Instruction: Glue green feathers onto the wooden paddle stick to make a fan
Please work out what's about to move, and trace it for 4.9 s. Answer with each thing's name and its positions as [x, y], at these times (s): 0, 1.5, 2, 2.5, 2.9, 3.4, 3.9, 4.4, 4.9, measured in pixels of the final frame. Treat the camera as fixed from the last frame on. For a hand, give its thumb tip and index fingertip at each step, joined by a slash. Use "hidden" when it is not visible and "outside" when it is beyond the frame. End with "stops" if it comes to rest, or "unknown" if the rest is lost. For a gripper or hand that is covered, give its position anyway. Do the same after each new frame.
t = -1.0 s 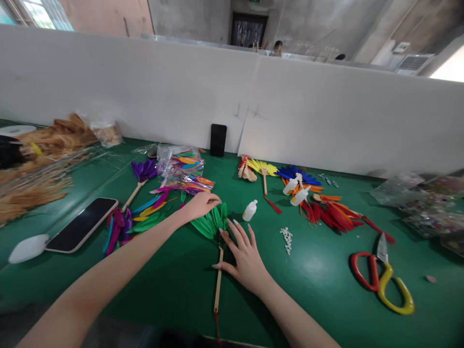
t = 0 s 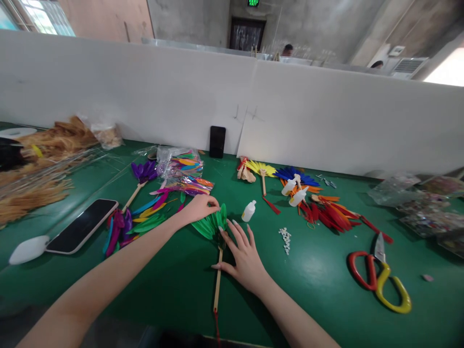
left hand: [221, 208]/[219, 212] [211, 215]/[211, 216] [217, 218]/[218, 212] [218, 220]/[217, 213] [218, 223]/[217, 215] [212, 213]/[214, 210] [209, 207]/[211, 206] [215, 210]/[217, 204] [216, 208]/[219, 203]

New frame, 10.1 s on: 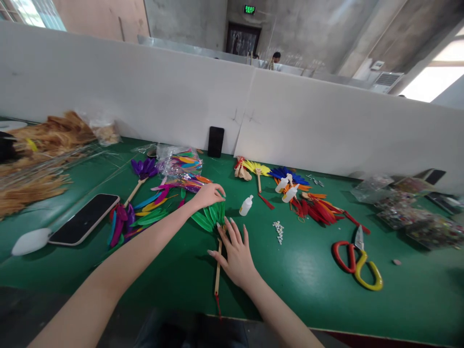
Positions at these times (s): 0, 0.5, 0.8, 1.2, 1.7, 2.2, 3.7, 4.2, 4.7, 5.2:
left hand: [225, 202]/[224, 198] [226, 204]/[223, 201] [224, 204]/[223, 201] [223, 205]/[222, 202] [222, 195]/[221, 196] [183, 217]/[185, 211] [208, 238]/[210, 234] [185, 248]/[185, 237] [162, 221]/[161, 216] [185, 193]/[180, 192]

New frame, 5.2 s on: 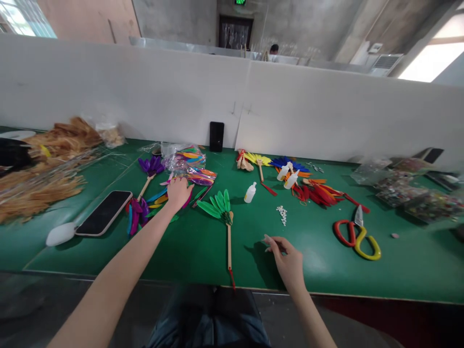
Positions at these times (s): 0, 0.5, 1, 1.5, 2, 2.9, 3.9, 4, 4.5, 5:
green feather: hidden hidden [171, 203] [187, 234] [218, 240] [201, 222] [197, 211] [198, 209] [200, 187] [199, 185]
left hand: [192, 185]/[187, 185] [190, 189]/[187, 185] [173, 199]/[173, 203] [193, 243]/[196, 245] [209, 245]/[209, 244] [206, 218]/[194, 248] [199, 205]/[185, 232] [202, 202]/[188, 228] [204, 180]/[196, 199] [200, 180]/[193, 199]
right hand: [269, 239]/[266, 240] [268, 239]/[267, 235] [268, 240]/[267, 234] [243, 240]/[238, 235] [240, 246]/[242, 258] [231, 240]/[226, 240] [230, 235]/[234, 241] [231, 226]/[233, 233] [228, 196]/[231, 203] [232, 196]/[233, 203]

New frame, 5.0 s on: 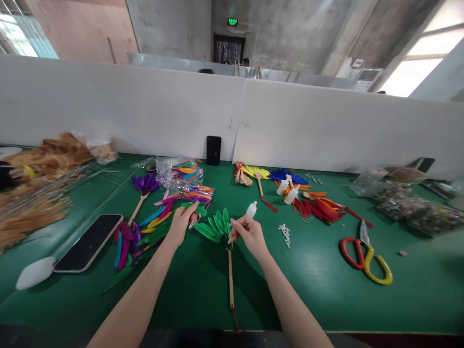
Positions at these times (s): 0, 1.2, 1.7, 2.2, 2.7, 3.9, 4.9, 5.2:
green feather: [197, 209] [203, 212] [203, 213] [205, 213] stops
left hand: [198, 203]/[190, 225] [202, 205]/[194, 227] [203, 206]/[195, 228] [205, 207]/[196, 229] [205, 207]/[197, 229] [209, 209]/[200, 231] stops
right hand: [233, 221]/[235, 228] [230, 223]/[232, 233] [237, 217]/[233, 236] [231, 223]/[230, 234] [240, 215]/[232, 231] [335, 334]/outside [303, 309]/[307, 303] [320, 300]/[321, 278]

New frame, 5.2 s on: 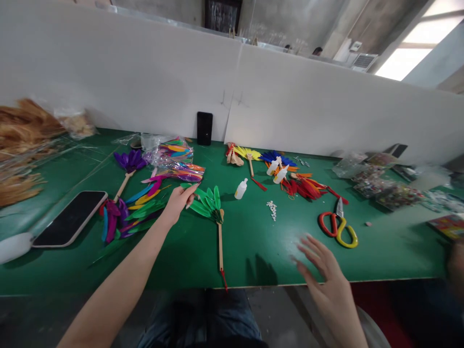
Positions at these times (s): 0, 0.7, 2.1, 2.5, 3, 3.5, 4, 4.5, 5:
right hand: [299, 259]/[301, 243] [233, 235]/[231, 221] [225, 244]/[228, 227] [227, 243]/[228, 230] [227, 239]/[227, 227] [227, 236]/[227, 225] stops

